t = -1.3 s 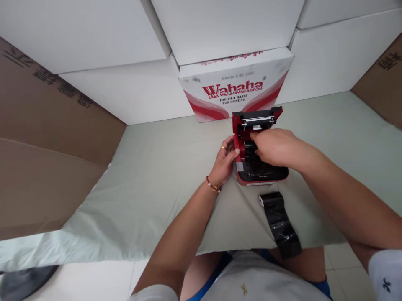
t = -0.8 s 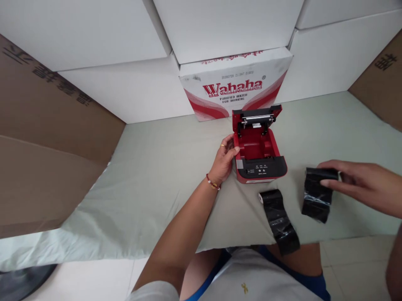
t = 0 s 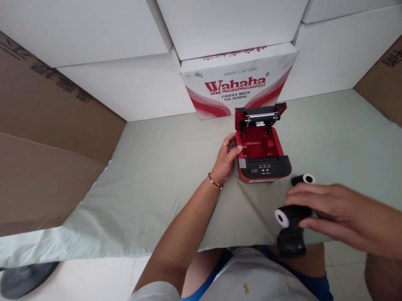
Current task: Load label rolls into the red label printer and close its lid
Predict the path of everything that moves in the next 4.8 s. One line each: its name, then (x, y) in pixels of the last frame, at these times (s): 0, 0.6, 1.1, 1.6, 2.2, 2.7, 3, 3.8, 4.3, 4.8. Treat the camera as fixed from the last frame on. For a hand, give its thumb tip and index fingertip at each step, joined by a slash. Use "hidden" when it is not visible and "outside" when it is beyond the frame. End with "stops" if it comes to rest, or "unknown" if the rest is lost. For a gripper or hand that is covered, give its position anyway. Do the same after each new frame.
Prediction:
black label roll with white core: (293, 216) (253, 144) (253, 144) (256, 146) stops
left hand: (241, 145)/(238, 134) (242, 145)/(238, 134) (242, 145)/(237, 134) (254, 175)/(250, 158) (263, 181)/(277, 178) (263, 178)/(273, 176) (263, 178)/(275, 178) (231, 153)/(239, 146) (242, 156)/(231, 126) (243, 160)/(233, 129)
right hand: (295, 216)/(278, 208) (259, 143)/(253, 136) (254, 147)/(249, 140) (275, 182)/(261, 172) (293, 95)/(285, 83) (285, 152)/(270, 151) (285, 154)/(270, 151) (281, 151)/(268, 152) (280, 168)/(270, 175) (275, 166)/(272, 173)

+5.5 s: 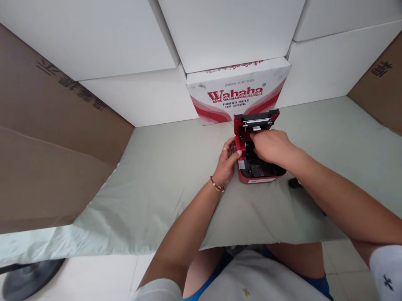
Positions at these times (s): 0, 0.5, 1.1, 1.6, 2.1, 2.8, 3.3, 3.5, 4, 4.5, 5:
black label roll with white core: (294, 183) (294, 183) (294, 183) (294, 183) (302, 159) (258, 145) (254, 148) (253, 147) (252, 150) stops
black label roll with white core: (251, 148) (252, 144) (288, 200) (278, 197) stops
left hand: (241, 151)/(237, 138) (241, 150)/(238, 137) (241, 150)/(237, 137) (241, 150)/(237, 138) (241, 150)/(237, 138) (253, 169)/(254, 156) (257, 174)/(264, 164) (258, 175)/(265, 166) (260, 177)/(268, 169) (266, 183)/(274, 174) (268, 182)/(278, 176)
right hand: (254, 146)/(251, 144) (257, 143)/(254, 140) (285, 203)/(273, 194) (302, 183)/(301, 170) (305, 169)/(304, 152) (258, 147)/(252, 138) (260, 143)/(254, 143) (260, 146)/(254, 141) (257, 145)/(253, 145) (283, 111)/(277, 107) (283, 122)/(267, 120)

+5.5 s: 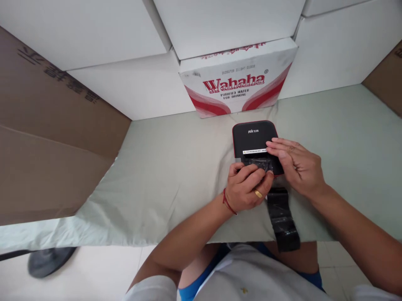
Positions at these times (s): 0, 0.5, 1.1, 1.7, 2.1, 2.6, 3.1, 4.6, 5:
black label roll with white core: (253, 148) (253, 148) (253, 148) (253, 148) (254, 150) (253, 144) (328, 177) (331, 191) (331, 191)
black label roll with white core: (277, 195) (277, 195) (277, 195) (277, 195) (277, 195) (277, 195) (277, 195) (251, 143) (254, 145)
left hand: (268, 180)/(274, 177) (265, 184)/(275, 178) (237, 161)/(229, 127) (242, 161)/(231, 129) (238, 146)/(235, 135) (238, 146)/(235, 135) (238, 146)/(235, 135) (239, 146)/(236, 135) (238, 145)/(233, 138)
right hand: (280, 156)/(264, 151) (274, 174)/(264, 161) (275, 180)/(266, 175) (277, 181)/(269, 181) (262, 144)/(258, 148) (258, 144)/(254, 138) (325, 185)/(323, 175) (257, 141)/(252, 137) (259, 156)/(254, 152)

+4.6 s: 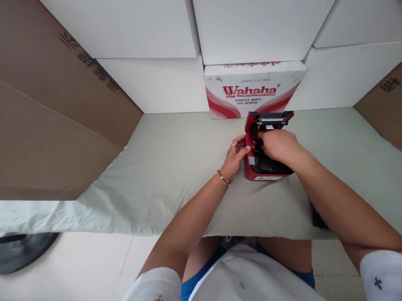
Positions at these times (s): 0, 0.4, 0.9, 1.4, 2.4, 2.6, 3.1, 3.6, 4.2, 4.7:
black label roll with white core: (259, 145) (263, 147) (263, 147) (263, 147) (263, 147) (263, 147) (263, 147) (263, 147) (259, 145) (301, 191)
left hand: (250, 146)/(246, 136) (249, 144)/(243, 139) (269, 179)/(278, 174) (271, 179)/(283, 174) (265, 174)/(271, 164) (253, 159)/(246, 142) (253, 158)/(241, 131) (248, 149)/(243, 136) stops
right hand: (265, 144)/(259, 140) (270, 155)/(264, 152) (278, 178)/(268, 169) (292, 111)/(288, 95) (286, 160)/(273, 151) (283, 170)/(270, 165) (288, 174)/(277, 172) (280, 152)/(275, 160) (264, 147)/(262, 143) (300, 197)/(291, 191)

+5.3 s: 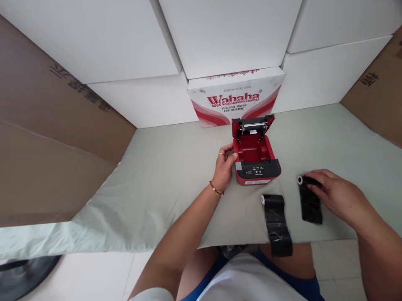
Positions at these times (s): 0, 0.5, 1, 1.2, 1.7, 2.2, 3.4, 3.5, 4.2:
black label roll with white core: (310, 181) (279, 165) (250, 149) (250, 153) stops
left hand: (237, 152)/(233, 147) (233, 153)/(229, 147) (262, 181)/(266, 170) (261, 181)/(265, 169) (261, 183)/(270, 174) (264, 180)/(271, 172) (249, 180)/(254, 169) (238, 169)/(233, 153) (241, 165)/(228, 138)

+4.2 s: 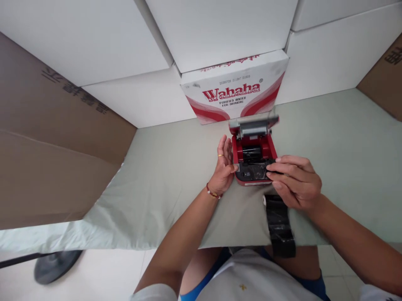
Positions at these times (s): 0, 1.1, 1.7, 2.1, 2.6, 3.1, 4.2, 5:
black label roll with white core: (252, 154) (262, 157) (327, 204) stops
black label roll with white core: (274, 201) (274, 201) (274, 201) (275, 201) (273, 200) (267, 148) (250, 150) (250, 150)
left hand: (240, 165)/(226, 135) (234, 150)/(233, 143) (207, 148)/(210, 148) (155, 157)/(154, 152) (155, 159)/(152, 155) (155, 159)/(152, 156) (160, 165)/(162, 160) (257, 190)/(268, 173)
right hand: (273, 182)/(264, 182) (270, 164)/(272, 151) (308, 190)/(297, 186) (277, 204)/(266, 196) (282, 203)/(273, 198) (271, 155)/(266, 144) (256, 156)/(249, 154) (275, 107)/(272, 93)

